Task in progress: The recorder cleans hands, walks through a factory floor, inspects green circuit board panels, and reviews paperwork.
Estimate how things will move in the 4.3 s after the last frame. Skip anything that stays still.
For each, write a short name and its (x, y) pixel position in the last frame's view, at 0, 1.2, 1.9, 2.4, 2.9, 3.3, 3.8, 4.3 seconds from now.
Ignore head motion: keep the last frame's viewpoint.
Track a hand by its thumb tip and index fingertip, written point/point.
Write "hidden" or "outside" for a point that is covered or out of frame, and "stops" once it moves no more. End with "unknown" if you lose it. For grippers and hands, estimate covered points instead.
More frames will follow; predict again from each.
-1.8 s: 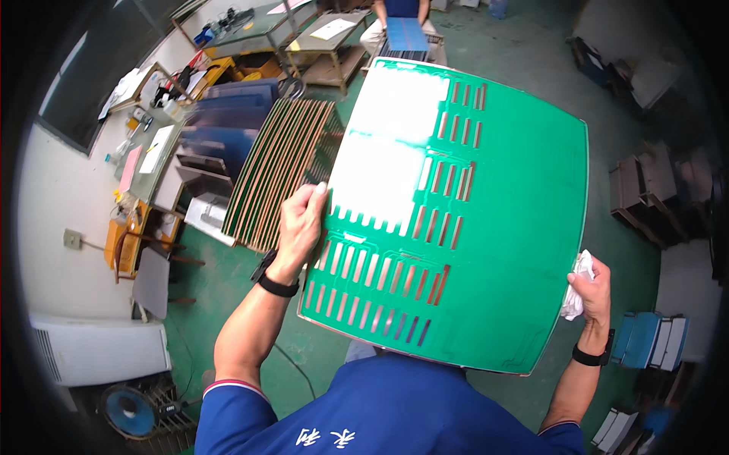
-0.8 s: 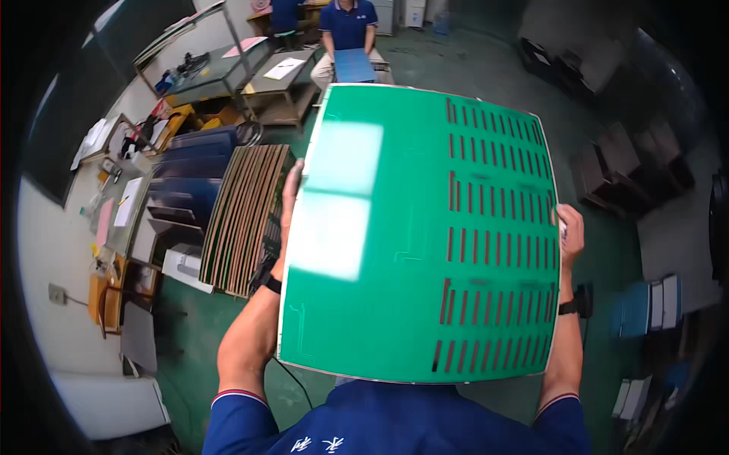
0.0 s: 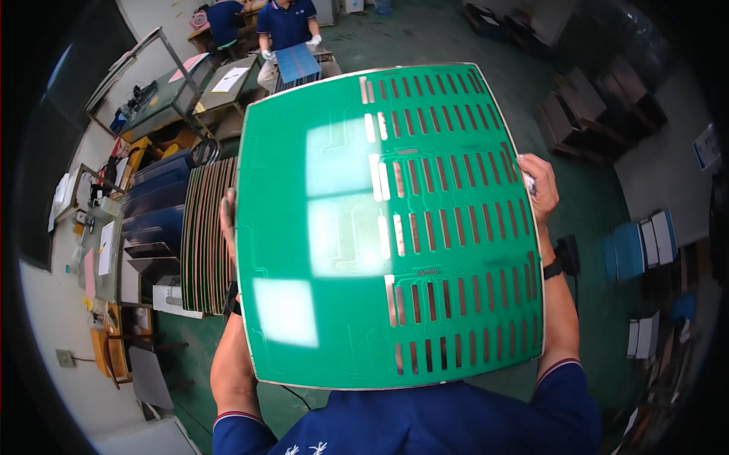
green circuit board panel: (387, 227) (344, 168) (227, 220) (235, 232) (259, 242) (259, 242) (259, 242) hidden
white cleaning cloth: (530, 185) (468, 242) (448, 295) (452, 301) (435, 299) (349, 323) (210, 398) (157, 386)
left hand: (255, 223)/(223, 200) (238, 204)/(223, 218) (191, 192)/(184, 208) (200, 195)/(194, 185) (262, 221)/(258, 213) (358, 339)/(361, 319) (226, 396)/(226, 394) (168, 381)/(169, 379)
right hand: (509, 171)/(522, 160) (452, 226)/(457, 223) (442, 277)/(442, 274) (448, 284)/(448, 281) (425, 282)/(426, 278) (338, 321)/(334, 315) (177, 385)/(198, 393) (139, 381)/(151, 385)

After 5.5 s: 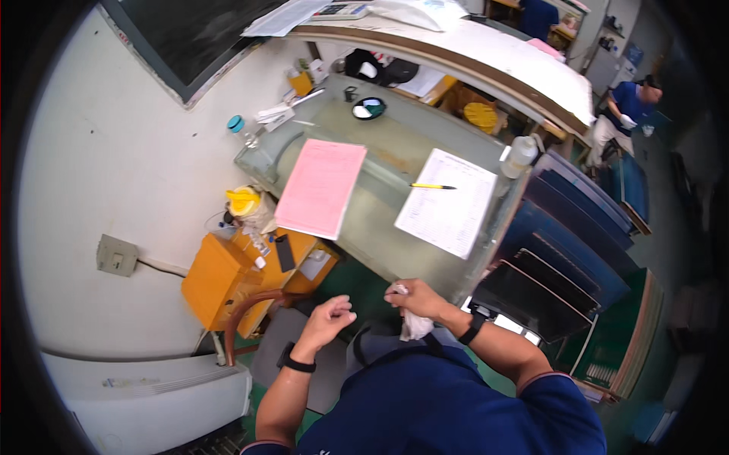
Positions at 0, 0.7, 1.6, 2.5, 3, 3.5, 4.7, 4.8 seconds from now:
white cleaning cloth: (413, 321) (361, 259) (364, 248) (370, 253) (363, 248) (343, 227) (346, 232) (348, 233)
stack of pink sleeved documents: (321, 188) (323, 186) (321, 185) (341, 184) (339, 183) (352, 185) (351, 192) (350, 190)
left hand: (352, 316)/(347, 298) (297, 215)/(288, 212) (288, 208)/(286, 206) (304, 213)/(308, 197) (304, 214)/(309, 199) (315, 225)/(313, 215) (301, 217)/(302, 212) (292, 212)/(291, 208)
right hand: (389, 297)/(392, 298) (347, 240)/(354, 229) (355, 230)/(366, 217) (358, 232)/(371, 223) (351, 225)/(361, 220) (335, 204)/(337, 210) (342, 211)/(341, 216) (343, 211)/(342, 216)

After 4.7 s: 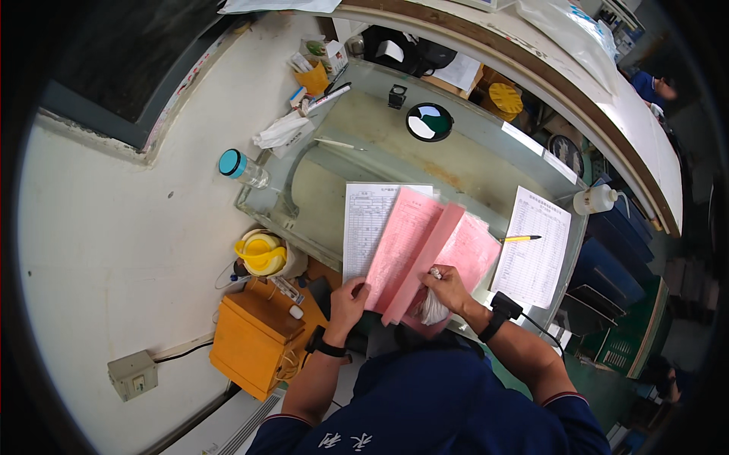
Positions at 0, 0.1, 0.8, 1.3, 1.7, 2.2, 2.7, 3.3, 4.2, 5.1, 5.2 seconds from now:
white cleaning cloth: (433, 303) (436, 304) (436, 305) (428, 307) (430, 309) (430, 311) (428, 315) (430, 317) (416, 289) (476, 321) (484, 321)
stack of pink sleeved documents: (439, 259) (438, 258) (433, 258) (455, 259) (459, 260) (460, 260) (464, 263) (465, 264) (443, 250) (391, 237) (391, 237)
clear plastic document sleeve: hidden hidden hidden (377, 241) (381, 244) (371, 237) (376, 242) (376, 240) (300, 219) (460, 228) (473, 232)
white printed form with red mark: hidden hidden hidden hidden (381, 244) (371, 237) (376, 242) (376, 240) (300, 219) (460, 228) (473, 232)
white forms in plastic sleeves: (370, 227) (370, 230) (365, 233) (422, 240) (425, 252) (415, 244) (417, 253) (417, 255) (403, 233) (372, 196) (372, 196)
left hand: (365, 286)/(363, 277) (351, 281)/(346, 274) (359, 284)/(359, 271) (397, 304)/(403, 286) (354, 281)/(344, 275) (383, 292)/(389, 280) (353, 279)/(342, 278) (347, 277)/(343, 278) (280, 279)/(282, 269) (410, 263)/(416, 258) (429, 268)/(431, 259)
right hand: (422, 275)/(419, 280) (423, 275)/(420, 280) (424, 277)/(423, 284) (407, 276)/(411, 279) (415, 276)/(412, 275) (412, 279)/(409, 276) (413, 279)/(411, 276) (415, 280)/(411, 277) (398, 251)/(397, 250) (499, 280)/(485, 283) (512, 286)/(500, 288)

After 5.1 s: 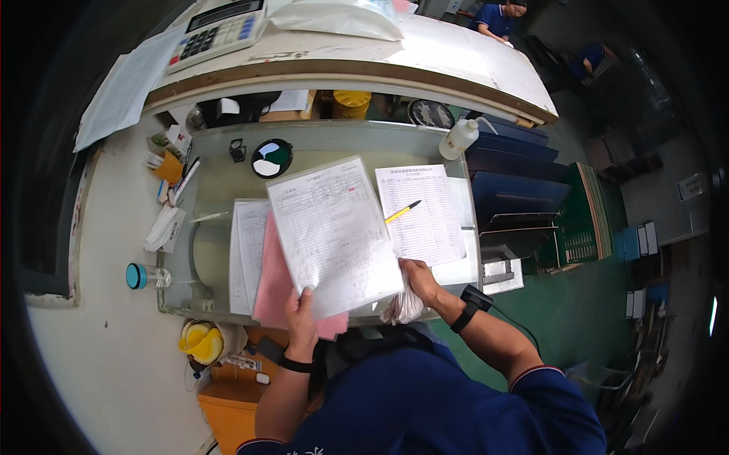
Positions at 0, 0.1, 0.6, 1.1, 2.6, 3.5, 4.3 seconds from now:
white cleaning cloth: (403, 305) (411, 301) (380, 289) (283, 272) stops
clear plastic document sleeve: (335, 237) (350, 232) (360, 236) (359, 238) (347, 227) (351, 225) (384, 203)
white printed form with red mark: (335, 237) (350, 232) (360, 236) (358, 238) (352, 229) (378, 240) (414, 234)
yellow and black pen: (402, 212) (402, 212) (402, 212) (404, 214) (406, 248) (431, 249) (452, 252)
left hand: (308, 290)/(311, 283) (327, 285)/(326, 276) (388, 300)/(367, 267) (366, 296)/(359, 270) (349, 288)/(345, 288) (344, 275)/(341, 278) (365, 266)/(363, 258)
right hand: (400, 260)/(389, 269) (416, 258)/(406, 266) (415, 230)/(406, 226) (413, 211)/(410, 208) (389, 258)/(402, 244) (417, 249)/(423, 242) (446, 244)/(449, 248)

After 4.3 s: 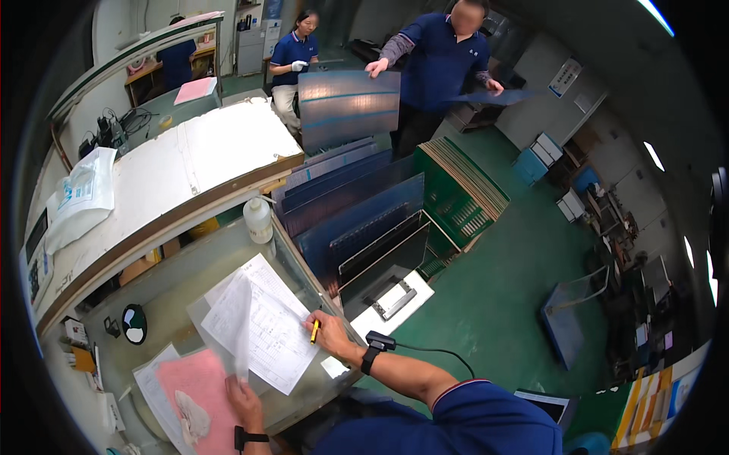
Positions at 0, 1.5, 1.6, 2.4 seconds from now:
yellow and black pen: (316, 329) (321, 322) (320, 322) (281, 339)
left hand: (247, 383)/(243, 376) (233, 371)/(231, 368) stops
right hand: (304, 325)/(312, 326) (316, 311)/(317, 305) (312, 312)/(312, 306) (270, 347)/(269, 344)

